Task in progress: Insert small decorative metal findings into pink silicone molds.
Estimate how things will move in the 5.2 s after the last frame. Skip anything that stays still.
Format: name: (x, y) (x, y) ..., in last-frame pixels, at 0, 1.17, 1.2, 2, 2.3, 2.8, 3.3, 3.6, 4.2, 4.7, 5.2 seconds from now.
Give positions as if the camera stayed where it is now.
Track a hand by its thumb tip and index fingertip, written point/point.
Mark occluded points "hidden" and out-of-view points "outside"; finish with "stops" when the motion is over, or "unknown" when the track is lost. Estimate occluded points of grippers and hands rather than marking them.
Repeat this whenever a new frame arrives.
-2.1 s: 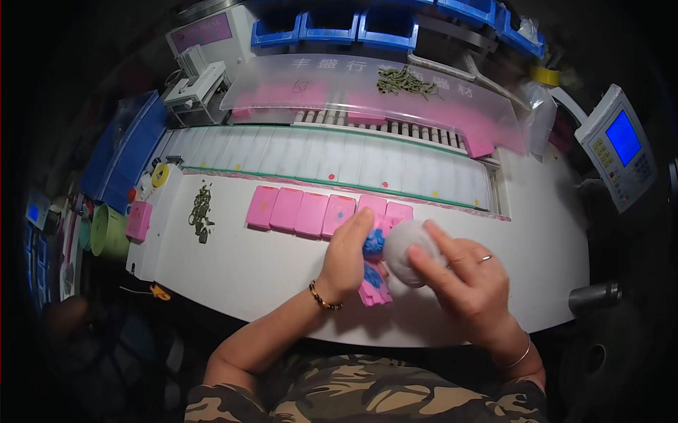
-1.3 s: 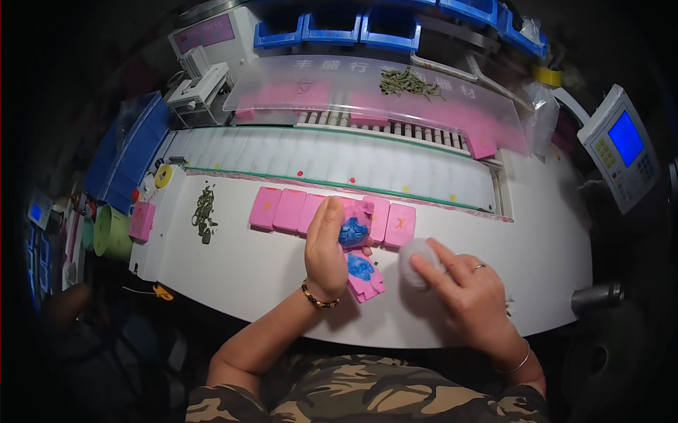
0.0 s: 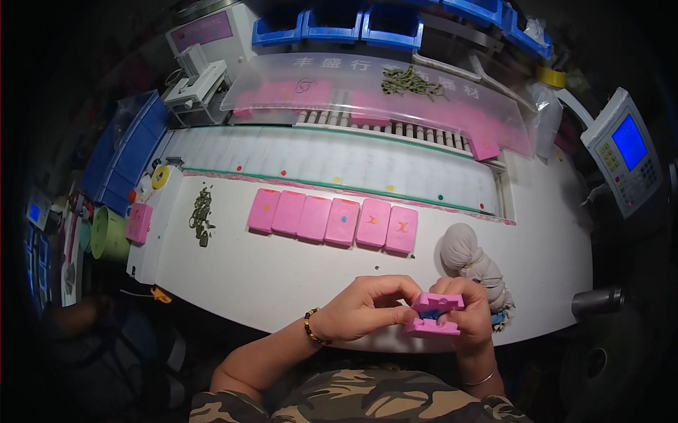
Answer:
pink silicone mold with blue cavity: (434, 315) (410, 266) (409, 267) (263, 148) (253, 134) (221, 138) stops
pink silicone mold with yellow cavity: (402, 229) (402, 229) (402, 229) (402, 229) (402, 229) (411, 229) (392, 257) (395, 273) (391, 245) (401, 285) (372, 290)
green wax ring with stem: hidden hidden hidden hidden hidden hidden hidden hidden (401, 244) (389, 254) (377, 264)
left hand: (410, 314)/(420, 302) (389, 276)/(390, 257) (389, 277)/(390, 258) (282, 162)/(269, 149) (262, 143)/(249, 136) (371, 242)/(369, 209) (399, 293)/(401, 229) (387, 301)/(402, 236) (385, 270)/(373, 241) (388, 263)/(392, 246) (373, 235)/(366, 255)
right hand: (434, 318)/(444, 305) (401, 282)/(407, 262) (400, 283)/(407, 263) (424, 262)/(433, 226) (414, 259)/(426, 222) (407, 260)/(422, 204) (385, 301)/(408, 234) (389, 296)/(398, 252) (419, 253)/(415, 221) (404, 273)/(394, 241) (386, 275)/(390, 251)

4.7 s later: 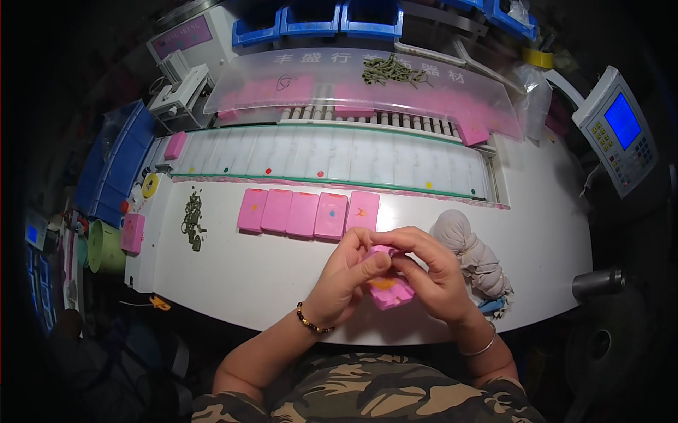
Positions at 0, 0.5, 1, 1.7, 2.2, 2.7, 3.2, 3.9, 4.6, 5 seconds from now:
pink silicone mold with yellow cavity: (388, 279) (360, 284) (359, 274) (352, 262) (359, 264) (352, 266) (340, 262) (344, 255) (351, 252) (357, 251)
green wax ring with stem: (379, 246) (367, 258) (361, 263) (380, 252) (383, 250) stops
left hand: (378, 256)/(382, 237) (361, 228)/(356, 248) (345, 220)/(357, 236) (333, 207)/(362, 222) (335, 211)/(352, 210) (330, 215)/(348, 213) (300, 212)/(323, 206) (301, 206)/(331, 204) (314, 205)/(337, 203) (334, 214)/(354, 201)
right hand: (395, 265)/(383, 233) (377, 268)/(380, 244) (373, 263)/(379, 253) (387, 245)/(398, 235) (362, 276)/(359, 267) (363, 278)/(363, 273) (409, 253)/(411, 245) (356, 295)/(351, 269) (360, 295)/(354, 273) (365, 288)/(358, 267)

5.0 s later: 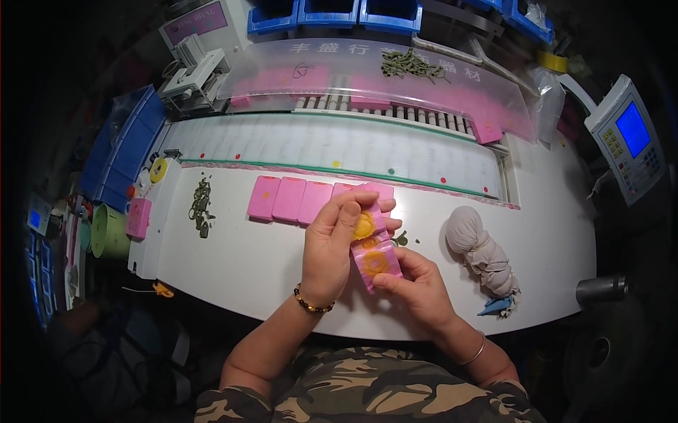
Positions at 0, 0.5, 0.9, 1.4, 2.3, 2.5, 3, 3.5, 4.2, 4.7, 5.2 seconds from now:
pink silicone mold with yellow cavity: (371, 243) (372, 234) (369, 233) (370, 221) (379, 215) (384, 209) (382, 220) (385, 203) (384, 230) (392, 235) (388, 240)
gray cloth powder pouch: (482, 253) (482, 253) (482, 253) (472, 244) (483, 230) (484, 226) (502, 196) (452, 248) (481, 251) stops
left hand: (350, 204)/(370, 192) (392, 290)/(381, 199) (386, 273)/(375, 197) (381, 254)/(375, 183) (392, 249)/(390, 189) (395, 242)/(395, 180) (389, 249)/(389, 178) (398, 257)/(380, 171) (396, 257)/(374, 184) (405, 273)/(387, 191) (395, 247)/(365, 177)
right hand: (377, 281)/(370, 260) (386, 269)/(373, 249) (392, 274)/(385, 252) (465, 265)/(476, 208) (439, 246)/(412, 219) (454, 237)/(439, 202) (479, 220)/(466, 176) (424, 266)/(403, 235) (464, 259)/(448, 234) (468, 252)/(456, 218) (402, 277)/(393, 267)

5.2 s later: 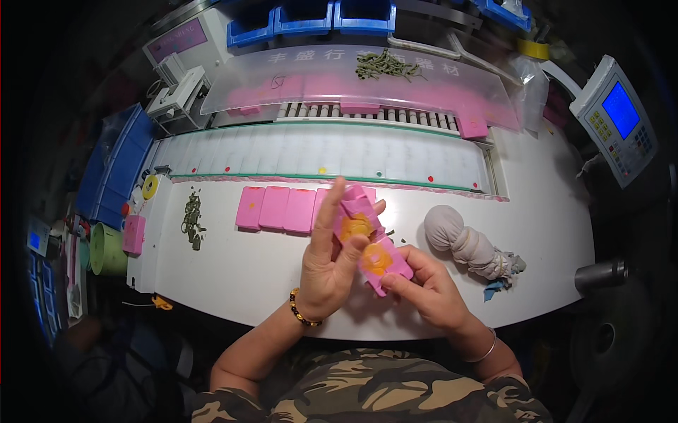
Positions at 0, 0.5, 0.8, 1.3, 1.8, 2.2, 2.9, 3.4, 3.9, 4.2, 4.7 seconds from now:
pink silicone mold with yellow cavity: (369, 241) (341, 241) (325, 238) (325, 243) (301, 252) (321, 267) (335, 274) (341, 274) (352, 279) (356, 281) (373, 267)
gray cloth powder pouch: (470, 245) (470, 245) (470, 245) (462, 211) (408, 254) (418, 223) (470, 250) stops
left hand: (375, 248)/(341, 181) (298, 191)/(361, 185) (290, 188)/(349, 192) (296, 190)/(349, 187) (280, 198)/(321, 172) (310, 200)/(356, 193) (322, 213)/(372, 234) (325, 236)/(359, 228) (343, 272)/(365, 243) (356, 286)/(371, 257) (379, 280)/(377, 247)
right hand: (386, 278)/(378, 268) (368, 283)/(359, 270) (407, 270)/(415, 235) (469, 243)/(452, 206) (412, 282)/(373, 270) (415, 263)/(379, 251) (409, 290)/(400, 268) (390, 306)/(380, 295) (397, 300)/(389, 289) (398, 292)/(390, 281) (391, 282)/(416, 261)

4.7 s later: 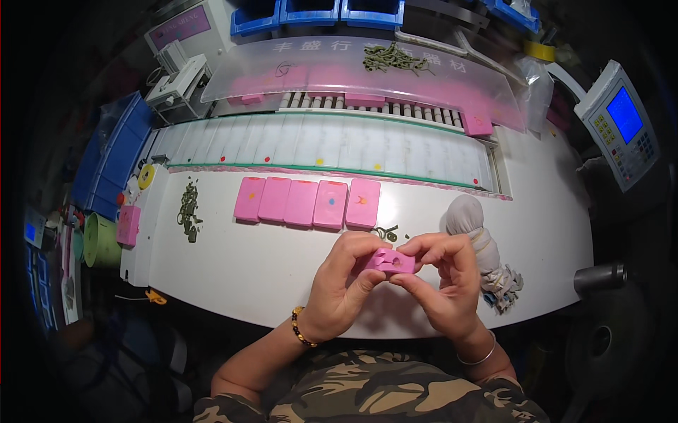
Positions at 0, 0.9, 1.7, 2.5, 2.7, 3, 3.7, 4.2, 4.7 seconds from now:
pink silicone mold with yellow cavity: (391, 261) (341, 198) (221, 132) stops
pink silicone mold with yellow cavity: (362, 203) (362, 203) (367, 210) (373, 269) (375, 271) (377, 271) (385, 270) (395, 264) (393, 258)
green wax ring with stem: hidden hidden hidden hidden hidden hidden (385, 273) (398, 269) (404, 255)
left hand: (384, 276)/(383, 243) (348, 229)/(338, 196) (327, 191)/(321, 175) (363, 295)/(373, 236) (367, 297)/(370, 254) (373, 295)/(372, 263) (367, 275)/(370, 266) (367, 268)/(366, 256) (366, 285)/(350, 251)
right hand: (397, 279)/(423, 258) (404, 256)/(417, 203) (372, 235)/(372, 181) (371, 295)/(384, 251) (375, 295)/(389, 255) (377, 294)/(392, 257) (379, 292)/(401, 255) (391, 286)/(414, 247) (412, 258)/(417, 227)

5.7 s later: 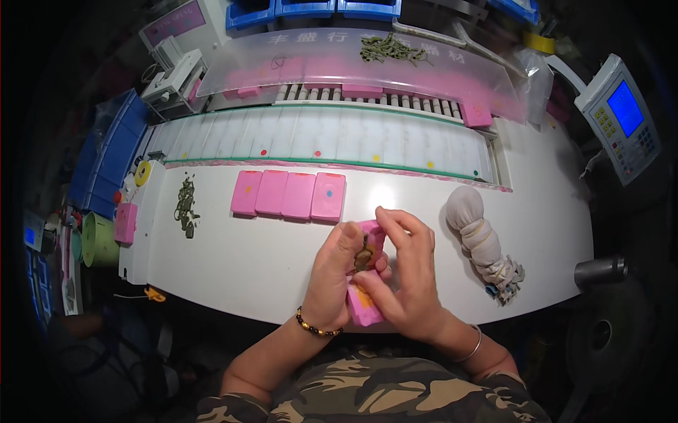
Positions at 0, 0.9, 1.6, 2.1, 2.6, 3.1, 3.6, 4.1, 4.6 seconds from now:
pink silicone mold with yellow cavity: (364, 273) (357, 259) (357, 255) (357, 252) (349, 273) (361, 309) (365, 311) (368, 287) (365, 289)
green wax ring with stem: (363, 255) (360, 252) (361, 242) (362, 255) (397, 212) (392, 242) (387, 247) (381, 244) (383, 242)
left hand: (347, 224)/(375, 234) (335, 198)/(355, 222) (341, 196)/(355, 208) (331, 192)/(351, 194) (322, 196)/(354, 218) (379, 248)/(389, 263) (383, 258)/(384, 268) (374, 263)/(374, 254) (374, 259)/(377, 249)
right hand: (363, 275)/(373, 219) (376, 253)/(378, 238) (367, 250)/(365, 216) (365, 262)/(359, 228) (416, 224)/(418, 213) (399, 272)/(393, 260) (388, 280)/(394, 279) (394, 260)/(405, 253) (389, 255)/(388, 244)

